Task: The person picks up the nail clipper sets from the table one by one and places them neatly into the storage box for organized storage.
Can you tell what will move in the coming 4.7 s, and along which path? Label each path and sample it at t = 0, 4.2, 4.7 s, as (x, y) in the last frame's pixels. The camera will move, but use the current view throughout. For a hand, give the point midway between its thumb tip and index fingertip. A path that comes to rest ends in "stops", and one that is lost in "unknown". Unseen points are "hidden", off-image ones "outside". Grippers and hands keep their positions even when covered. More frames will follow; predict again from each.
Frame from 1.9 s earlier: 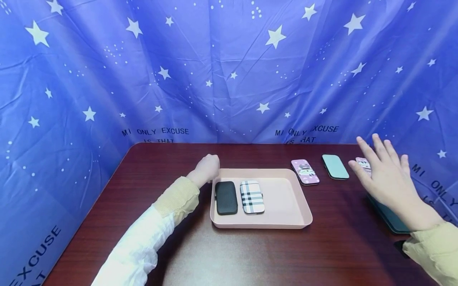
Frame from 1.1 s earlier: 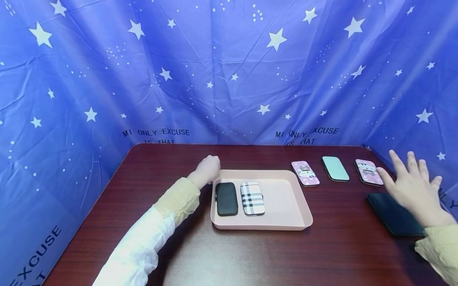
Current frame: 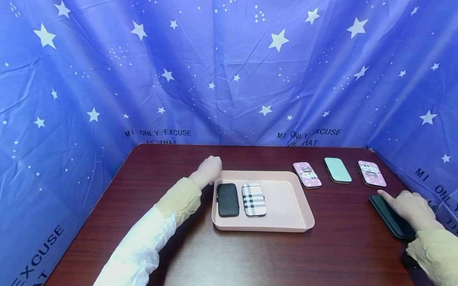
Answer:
large dark green nail clipper case: (397, 217) hidden (365, 180)

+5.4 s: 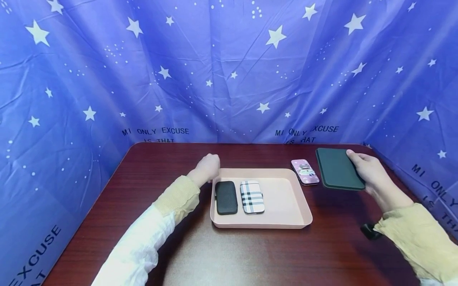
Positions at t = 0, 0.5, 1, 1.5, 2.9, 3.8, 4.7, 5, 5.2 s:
large dark green nail clipper case: (340, 169) (323, 167) (311, 173) (300, 178) (284, 192) (280, 195) stops
right hand: (354, 154) (336, 151) (324, 157) (312, 163) (294, 173) (290, 176) (277, 187) stops

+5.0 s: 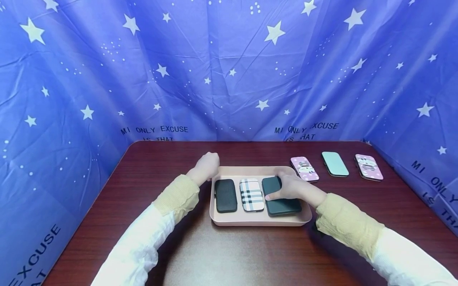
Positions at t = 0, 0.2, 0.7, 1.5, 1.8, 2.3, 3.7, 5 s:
right hand: (277, 186) (279, 187) (282, 194) (288, 181) (288, 169) (301, 144) (313, 146) (310, 166)

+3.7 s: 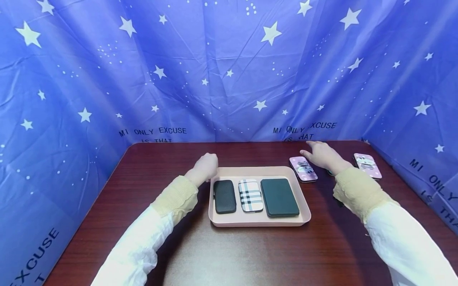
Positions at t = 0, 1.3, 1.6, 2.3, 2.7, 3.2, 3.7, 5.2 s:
pink cartoon nail clipper case: (303, 168) (302, 168) (301, 167) (300, 166) (300, 166) (301, 164) (303, 159) (280, 148)
right hand: (311, 146) (309, 166) (308, 165) (308, 162) (309, 161) (311, 159) (313, 152) (291, 139)

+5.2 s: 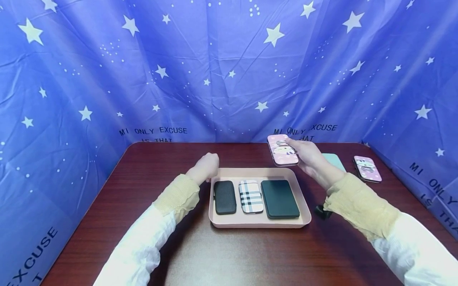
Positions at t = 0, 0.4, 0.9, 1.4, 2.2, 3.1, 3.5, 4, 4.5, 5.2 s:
pink cartoon nail clipper case: (283, 149) (270, 153) (252, 164) (240, 176) (230, 188) (225, 191) stops
right hand: (292, 140) (280, 144) (262, 155) (250, 167) (240, 178) (235, 183) (235, 183) (236, 184) (237, 185) (240, 185)

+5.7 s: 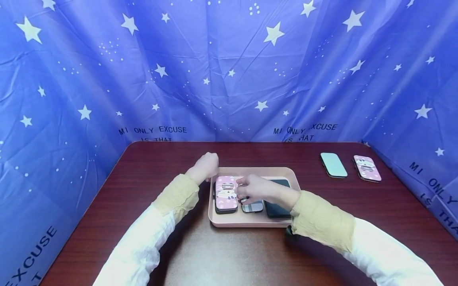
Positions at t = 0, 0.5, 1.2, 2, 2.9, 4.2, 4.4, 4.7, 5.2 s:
right hand: (242, 187) (240, 179) (252, 165) unknown

